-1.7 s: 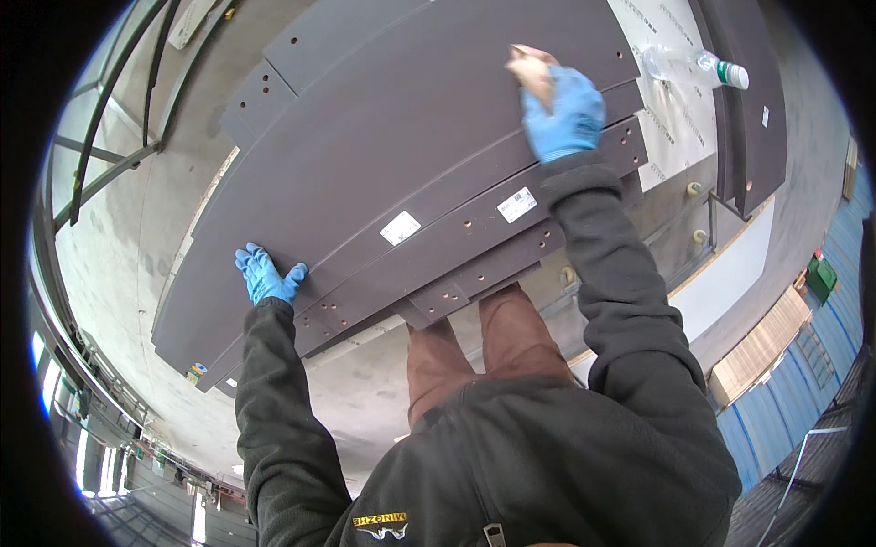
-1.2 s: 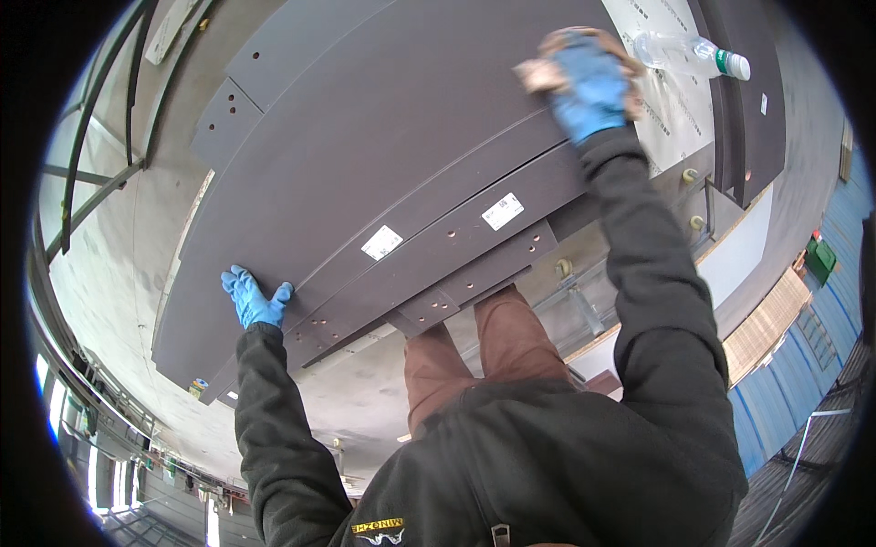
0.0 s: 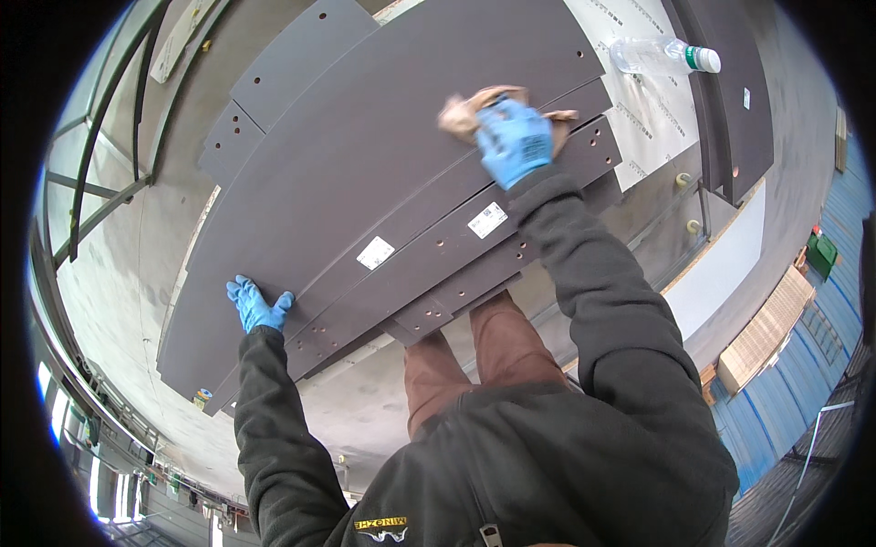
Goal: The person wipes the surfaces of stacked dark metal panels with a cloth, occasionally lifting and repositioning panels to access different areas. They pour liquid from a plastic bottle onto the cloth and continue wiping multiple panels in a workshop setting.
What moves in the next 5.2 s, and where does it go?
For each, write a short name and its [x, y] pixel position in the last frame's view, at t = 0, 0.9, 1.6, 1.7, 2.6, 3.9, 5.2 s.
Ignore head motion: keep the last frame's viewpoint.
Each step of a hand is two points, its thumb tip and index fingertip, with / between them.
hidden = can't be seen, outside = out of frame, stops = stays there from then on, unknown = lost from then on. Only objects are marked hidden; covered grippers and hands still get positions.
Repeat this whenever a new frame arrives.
tan cloth: [490, 109] [537, 83] [538, 83] [558, 73] [644, 102] hidden [658, 136]
long wide dark gray panel: [350, 170] [350, 170] [350, 170] [350, 170] [350, 170] [246, 268] [227, 320]
right hand: [488, 126]/[487, 111] [535, 76]/[539, 73] [543, 90]/[546, 79] [560, 82]/[564, 78] [640, 110]/[653, 93] outside [488, 31]/[520, 45]

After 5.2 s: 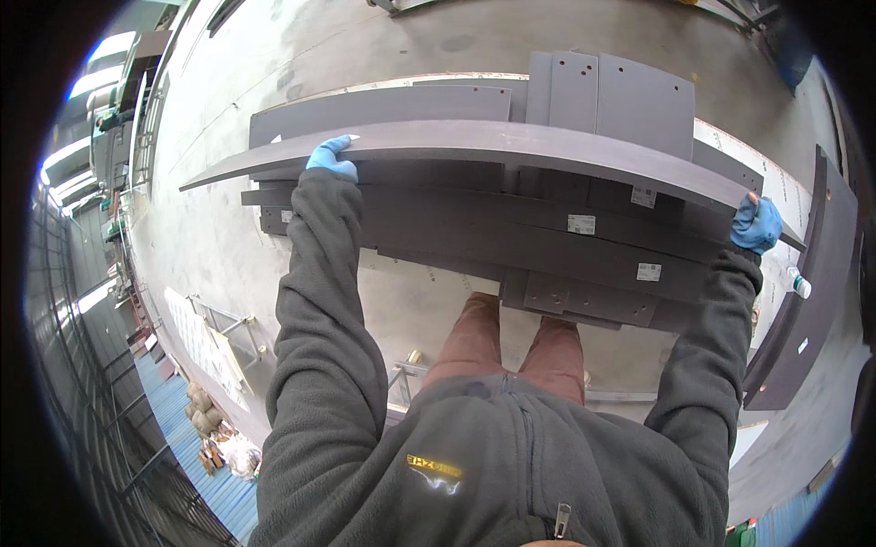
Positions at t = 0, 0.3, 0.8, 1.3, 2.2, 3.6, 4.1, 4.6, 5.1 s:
tan cloth: [753, 321] [753, 321] [753, 321] [753, 321] [753, 321] [640, 450] [595, 462] [633, 411] [587, 425]
long wide dark gray panel: [465, 139] [473, 126] [499, 157] [523, 151] [564, 139] [527, 115] stops
left hand: [352, 155]/[356, 141] [361, 136]/[362, 127] [389, 171]/[390, 168] [387, 173]/[389, 175] [507, 174]/[503, 138] [632, 424]/[645, 391] [604, 452]/[609, 430] [581, 300]/[567, 255] [579, 393]/[619, 385]
right hand: [751, 189]/[751, 205] [749, 196]/[754, 199] [701, 232]/[716, 230] [684, 190]/[703, 192] [691, 233]/[707, 227] [673, 419]/[674, 391] [637, 453]/[641, 403] [666, 412]/[675, 389] [563, 423]/[598, 407]

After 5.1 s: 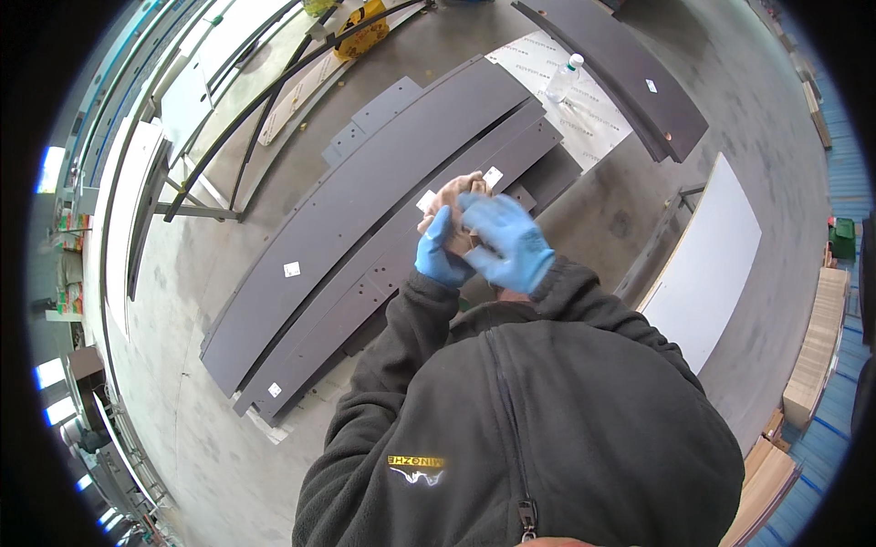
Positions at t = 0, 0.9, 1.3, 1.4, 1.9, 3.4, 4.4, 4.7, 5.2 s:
tan cloth: [456, 205] [448, 217] [458, 234] [452, 235] [457, 248] [536, 128] [597, 68] [590, 84] [563, 101]
clear plastic bottle with white cap: [564, 78] [564, 78] [564, 78] [564, 78] [564, 78] [564, 78] [575, 81] [575, 99] [552, 104]
left hand: [447, 211]/[473, 192] [420, 205]/[441, 198] [431, 207]/[440, 209] [423, 214]/[431, 213] [442, 232]/[447, 222] [531, 113]/[509, 107] [580, 96]/[569, 83] [581, 109]/[578, 113] [558, 107]/[553, 125]
right hand: [477, 242]/[471, 207] [516, 187]/[512, 181] [469, 211]/[460, 207] [464, 213]/[459, 207] [448, 229]/[447, 210] [539, 127]/[529, 128] [599, 64]/[600, 64] [602, 78]/[592, 82] [576, 90]/[562, 96]

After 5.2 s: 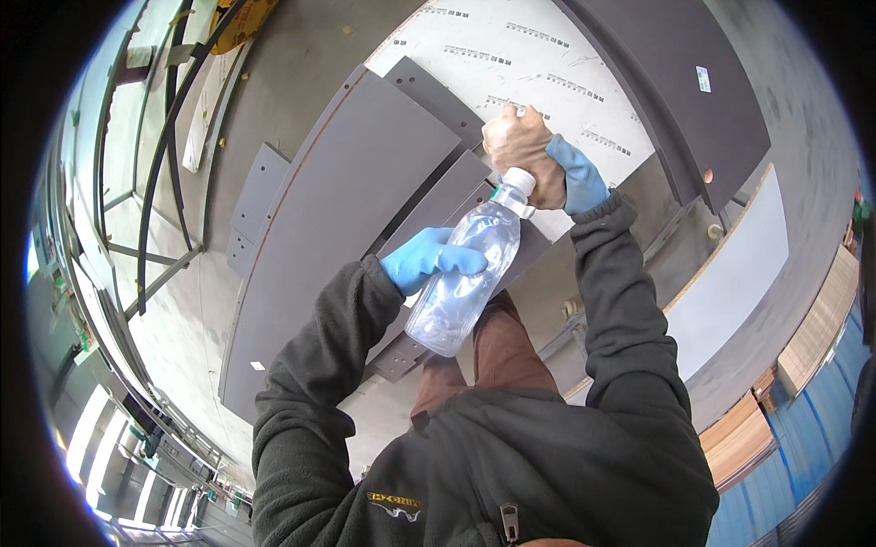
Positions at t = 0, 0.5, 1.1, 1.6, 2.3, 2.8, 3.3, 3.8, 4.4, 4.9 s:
tan cloth: [524, 150] [517, 159] [529, 170] [645, 145] [635, 111] [313, 186] [256, 284] [374, 58] [322, 125] [324, 250]
clear plastic bottle with white cap: [469, 267] [459, 274] [480, 276] [566, 143] [528, 135] stops
left hand: [483, 262]/[484, 260] [471, 263]/[475, 267] [495, 271]/[495, 270] [558, 176]/[540, 113] [458, 195]/[417, 157] [304, 340]/[279, 354] stops
right hand: [550, 141]/[522, 142] [543, 148]/[517, 149] [553, 156]/[527, 157] [678, 148]/[647, 119] [615, 102]/[632, 81] [326, 204]/[311, 176] [268, 276]/[254, 273] [380, 71]/[384, 48] [333, 135]/[326, 110] [347, 265]/[336, 239]

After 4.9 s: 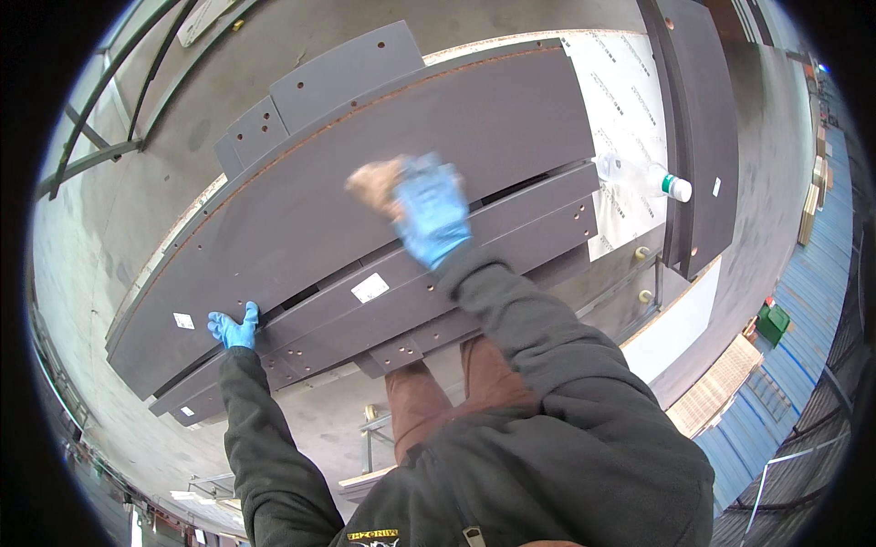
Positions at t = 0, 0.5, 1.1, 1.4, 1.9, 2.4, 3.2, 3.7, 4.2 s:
tan cloth: [381, 186] [563, 121] [380, 175] [198, 338] [329, 117] [214, 229] [230, 285] [225, 286] [218, 235]
left hand: [253, 305]/[208, 314] [254, 303]/[209, 312] [197, 328]/[186, 322] [195, 346]/[175, 342] [202, 351]/[178, 344] [203, 352]/[179, 344] [169, 361]/[153, 364] stops
right hand: [402, 216]/[407, 178] [546, 141]/[574, 128] [380, 211]/[395, 177] [213, 339]/[195, 328] [315, 124]/[330, 117] [218, 243]/[221, 235] [234, 301]/[232, 282] [242, 304]/[240, 290] [226, 251]/[221, 238]

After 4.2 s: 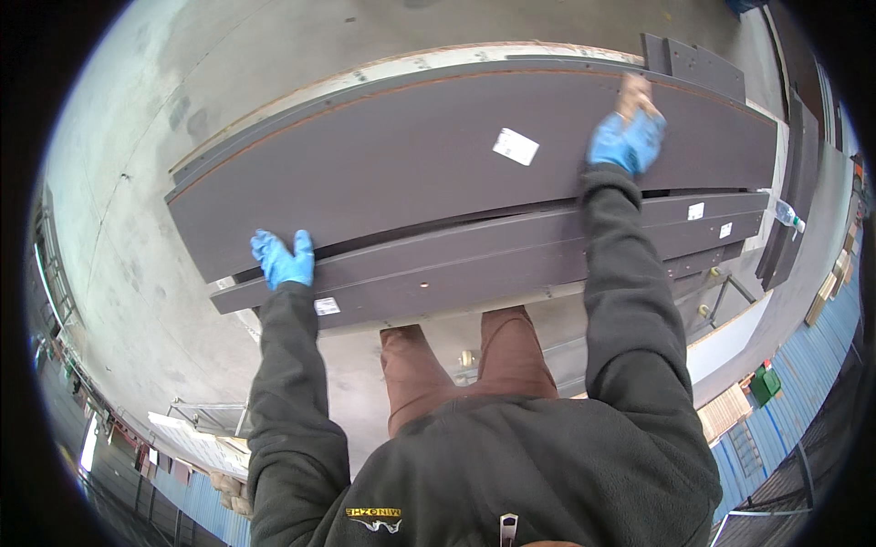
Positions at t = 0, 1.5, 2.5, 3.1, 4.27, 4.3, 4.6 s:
tan cloth: [635, 98] [248, 231] [226, 279] [174, 198] [215, 253] [225, 249] [246, 143]
left hand: [303, 234]/[257, 231] [204, 292]/[205, 282] [231, 328]/[235, 318] [241, 335]/[244, 324] [240, 334]/[246, 322] [240, 333]/[246, 322] [247, 335]/[252, 324]
right hand: [623, 115]/[640, 104] [273, 234]/[252, 220] [245, 281]/[224, 280] [187, 200]/[176, 189] [237, 249]/[217, 240] [251, 249]/[229, 243] [241, 179]/[255, 125]

